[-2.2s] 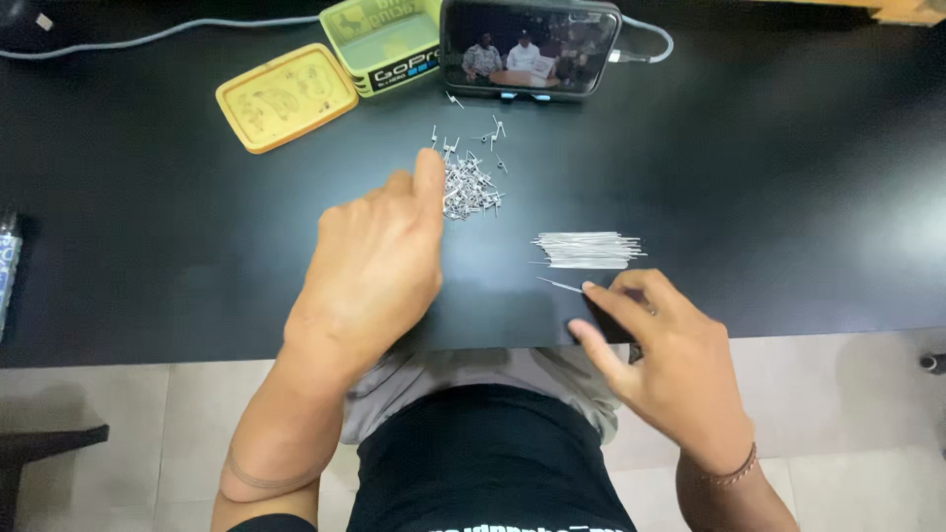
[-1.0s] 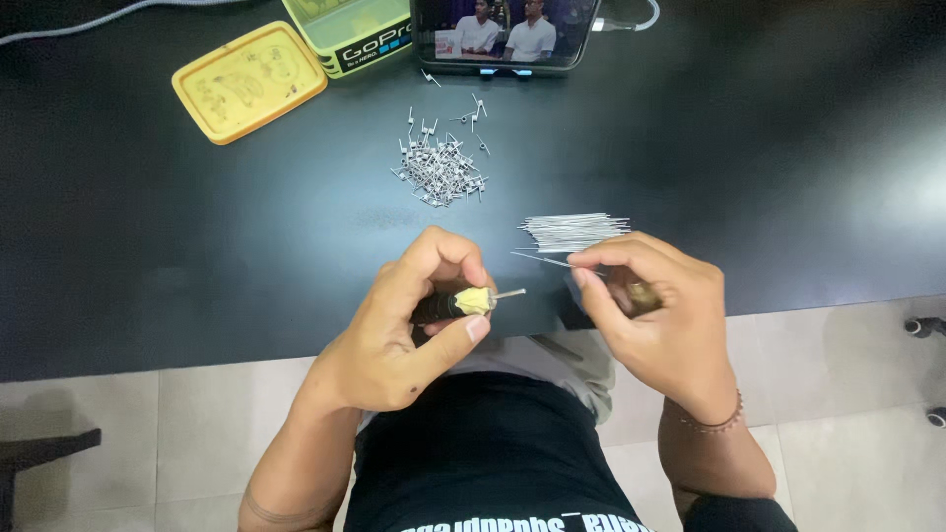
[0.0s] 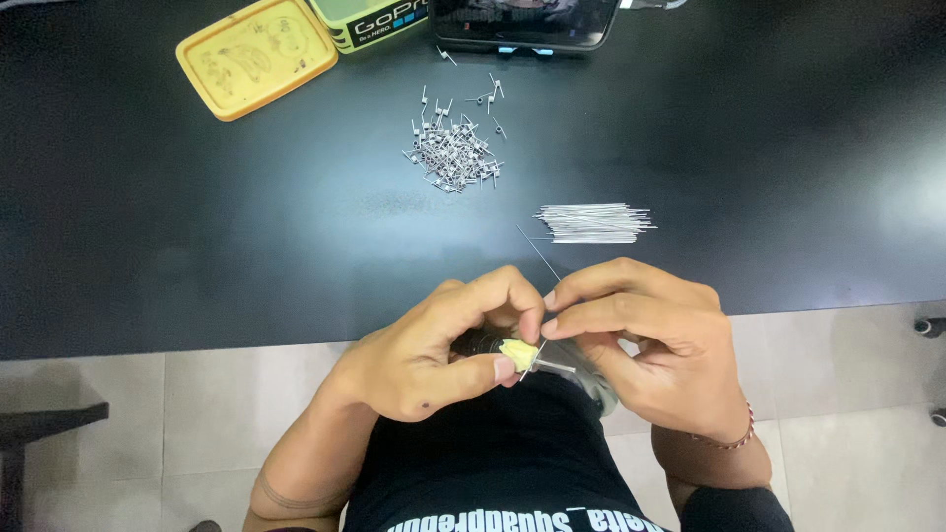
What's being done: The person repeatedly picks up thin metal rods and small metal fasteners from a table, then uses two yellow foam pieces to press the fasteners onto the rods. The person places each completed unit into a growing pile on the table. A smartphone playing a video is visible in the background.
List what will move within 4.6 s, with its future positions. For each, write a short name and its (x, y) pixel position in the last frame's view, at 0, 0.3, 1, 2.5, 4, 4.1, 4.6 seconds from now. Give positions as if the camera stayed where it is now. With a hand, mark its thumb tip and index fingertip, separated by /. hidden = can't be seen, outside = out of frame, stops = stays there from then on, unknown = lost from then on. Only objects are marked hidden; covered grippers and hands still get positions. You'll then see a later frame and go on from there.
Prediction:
black-handled coiling rod with yellow tape: (506, 350) (501, 310) (500, 292) (530, 289) (420, 248) (437, 281) (505, 350)
brass winding cap with yellow tape: (639, 340) (636, 337) (576, 278) (574, 280) (593, 316) (654, 311) (636, 344)
thin metal wire: (534, 359) (531, 318) (536, 291) hidden hidden hidden hidden
thin metal wire: (542, 257) (542, 257) (542, 257) (542, 257) (530, 301) (575, 279) (533, 362)
left hand: (519, 362)/(526, 345) (513, 326)/(537, 305) (516, 304)/(529, 281) (525, 294)/(563, 262) (466, 257)/(430, 223) (468, 297)/(457, 260) (520, 364)/(527, 347)
right hand: (565, 317)/(552, 337) (556, 330)/(552, 324) (582, 301)/(590, 262) (594, 240)/(573, 301) (557, 304)/(559, 304) (598, 283)/(592, 288) (565, 320)/(557, 339)

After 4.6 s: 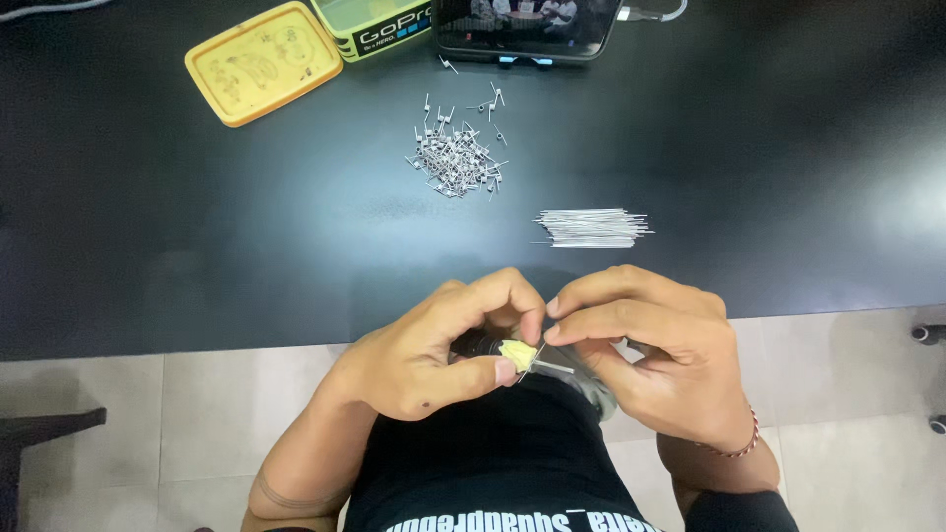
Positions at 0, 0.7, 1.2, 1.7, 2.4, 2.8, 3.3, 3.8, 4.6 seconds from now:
black-handled coiling rod with yellow tape: (504, 350) (495, 296) (496, 304) (491, 297) (510, 299) (528, 305) (532, 292) (519, 284) (520, 287)
brass winding cap with yellow tape: (633, 346) (599, 317) (619, 326) (598, 312) (567, 292) (579, 297) (577, 288) (571, 275) (564, 280)
thin metal wire: (532, 361) (519, 333) (528, 310) (523, 303) (536, 299) (546, 273) (544, 269) (540, 268) (539, 283)
left hand: (519, 364)/(526, 348) (508, 309)/(520, 289) (512, 314)/(533, 291) (506, 312)/(520, 294) (527, 310)/(533, 292) (533, 313)/(539, 292) (525, 294)/(563, 271) (533, 301)/(528, 248) (528, 295)/(576, 259)
right hand: (563, 322)/(556, 341) (556, 340)/(536, 305) (543, 310)/(542, 305) (549, 318)/(541, 303) (579, 295)/(582, 278) (596, 259)/(641, 317) (595, 247)/(610, 316) (576, 277)/(586, 276) (587, 257)/(571, 256)

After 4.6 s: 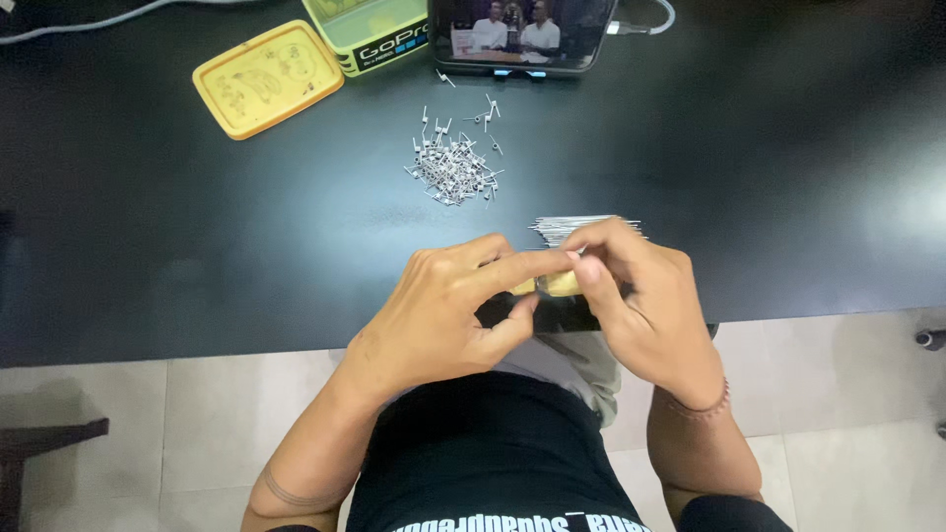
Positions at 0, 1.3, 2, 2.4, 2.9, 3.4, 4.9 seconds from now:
black-handled coiling rod with yellow tape: (517, 290) (521, 284) (527, 295) (503, 278) (427, 199) (413, 256) (443, 293)
brass winding cap with yellow tape: (560, 282) (565, 275) (572, 283) (593, 255) hidden hidden (678, 274)
thin metal wire: (535, 285) (542, 278) (542, 280) (529, 267) hidden hidden hidden
left hand: (525, 297)/(572, 262) (526, 288)/(519, 278) (522, 282)/(519, 291) (524, 305)/(506, 261) (450, 222)/(414, 194) (448, 261)/(413, 240) (471, 301)/(458, 278)
right hand: (582, 260)/(567, 259) (577, 263)/(567, 273) (592, 256)/(601, 318) (598, 266)/(594, 237) (603, 251)/(601, 252) (616, 256)/(613, 269) (637, 242)/(622, 231)

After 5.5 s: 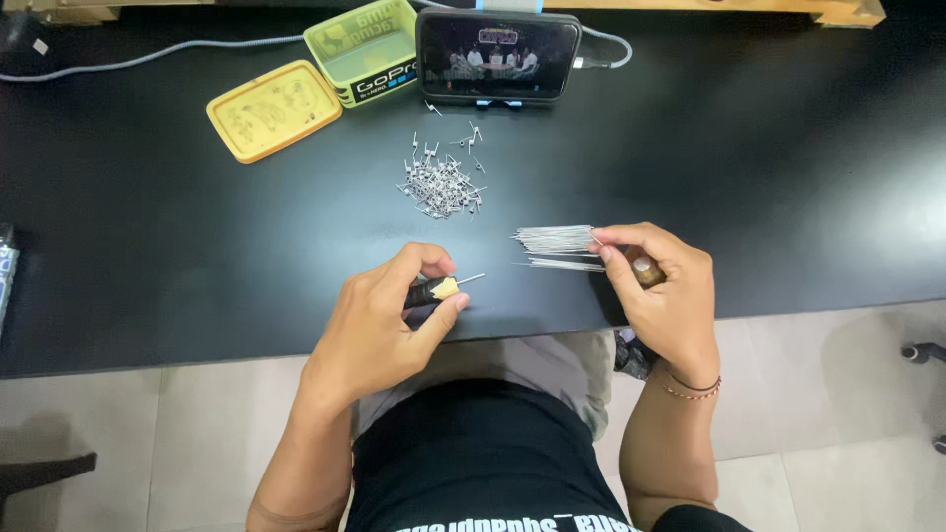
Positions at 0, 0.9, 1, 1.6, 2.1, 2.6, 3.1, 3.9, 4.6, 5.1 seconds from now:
black-handled coiling rod with yellow tape: (433, 291) (500, 314) (500, 314) (482, 269) (494, 273) (511, 281) (502, 269) (502, 263) (453, 246) (419, 233)
brass winding cap with yellow tape: (646, 270) hidden hidden (577, 273) (553, 261) (555, 273) (541, 263) (541, 257) (616, 247) (624, 262)
thin metal wire: (599, 242) (526, 325) (526, 325) (520, 275) (529, 279) (529, 247) (519, 263) (515, 269) hidden hidden
left hand: (460, 301)/(447, 274) (512, 317)/(517, 311) (512, 315)/(519, 310) (491, 283)/(508, 262) (512, 290)/(518, 265) (517, 293)/(510, 266) (502, 275)/(503, 258) (502, 269)/(504, 253) (445, 255)/(427, 199) (459, 258)/(425, 212)
right hand: (606, 245)/(595, 239) (553, 292)/(545, 307) (552, 292)/(543, 306) (569, 285)/(546, 272) (561, 281)/(567, 239) (570, 236)/(595, 294) (554, 238)/(580, 286) (545, 271)/(558, 245) (588, 239)/(572, 235) (582, 262)/(582, 264)

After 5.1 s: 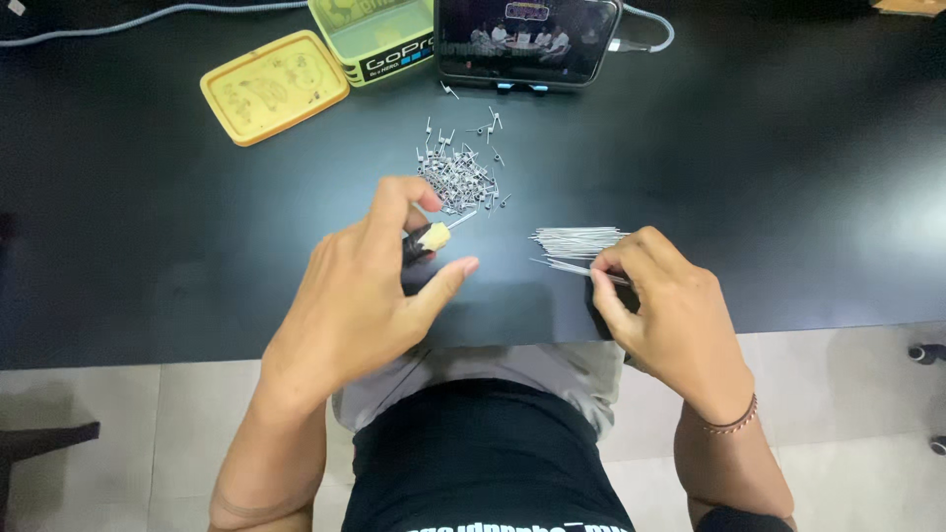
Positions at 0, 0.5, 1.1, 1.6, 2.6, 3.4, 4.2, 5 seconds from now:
black-handled coiling rod with yellow tape: (426, 241) (437, 303) (501, 363) (503, 363) (489, 309) (510, 306) (522, 306) (520, 297)
brass winding cap with yellow tape: (652, 283) (660, 300) (625, 357) (629, 353) (592, 283) (563, 300) (558, 295) (561, 288)
thin metal wire: (579, 270) (592, 268) (531, 371) (530, 371) (530, 315) (529, 331) (532, 301) (534, 287)
left hand: (469, 270)/(433, 217) (462, 324)/(455, 284) (513, 375)/(518, 359) (518, 374)/(519, 356) (512, 330)/(519, 300) (524, 328)/(518, 293) (518, 311)/(555, 269) (508, 285)/(509, 293)
right hand: (603, 274)/(602, 276) (613, 281)/(607, 279) (565, 332)/(547, 348) (572, 331)/(547, 347) (606, 302)/(585, 307) (563, 313)/(576, 290) (580, 266)/(546, 260) (580, 254)/(592, 323)

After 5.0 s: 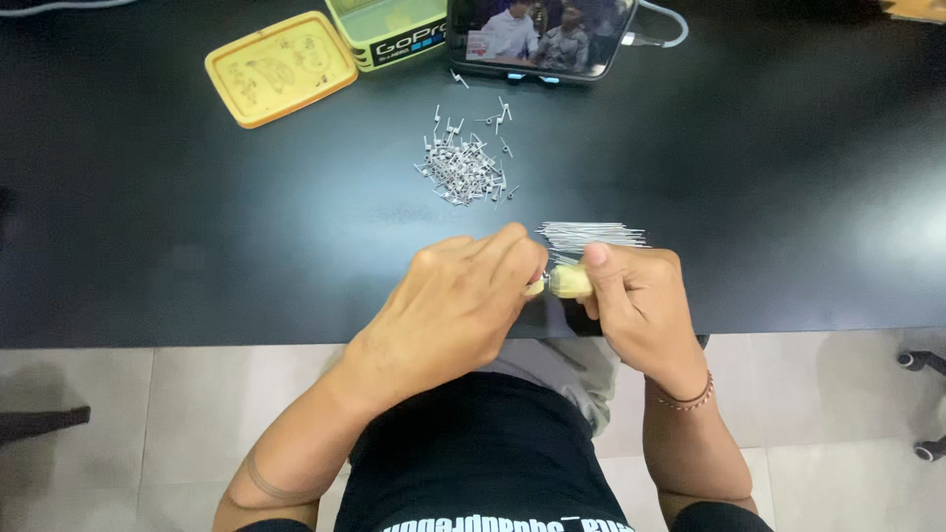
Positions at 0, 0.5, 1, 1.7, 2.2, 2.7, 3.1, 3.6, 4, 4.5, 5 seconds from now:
black-handled coiling rod with yellow tape: (532, 288) (514, 289) (531, 291) (434, 217) (440, 250) (469, 288) (495, 320) (518, 352) (514, 317) (508, 293) (517, 296)
brass winding cap with yellow tape: (572, 281) (580, 278) (574, 284) hidden hidden hidden (676, 310) (642, 295) (633, 292) (607, 281) (574, 287)
thin metal wire: hidden hidden hidden (582, 265) (588, 264) (593, 267) (577, 279) (551, 356) (541, 329) (545, 300) (553, 310)
left hand: (520, 276)/(522, 283) (522, 307)/(510, 279) (518, 280)/(514, 291) (477, 246)/(424, 204) (481, 269)/(446, 229) (504, 305)/(485, 269) (509, 341)/(516, 309) (537, 366)/(536, 348) (532, 332)/(551, 313) (515, 309)/(533, 283) (533, 310)/(535, 289)
right hand: (594, 246)/(602, 316) (583, 290)/(588, 266) (593, 251)/(590, 312) (605, 271)/(603, 276) (617, 267)/(614, 272) (614, 263)/(616, 272) (617, 283)/(602, 251) (590, 307)/(565, 327) (595, 308)/(565, 317) (604, 305)/(628, 263) (578, 301)/(581, 275)

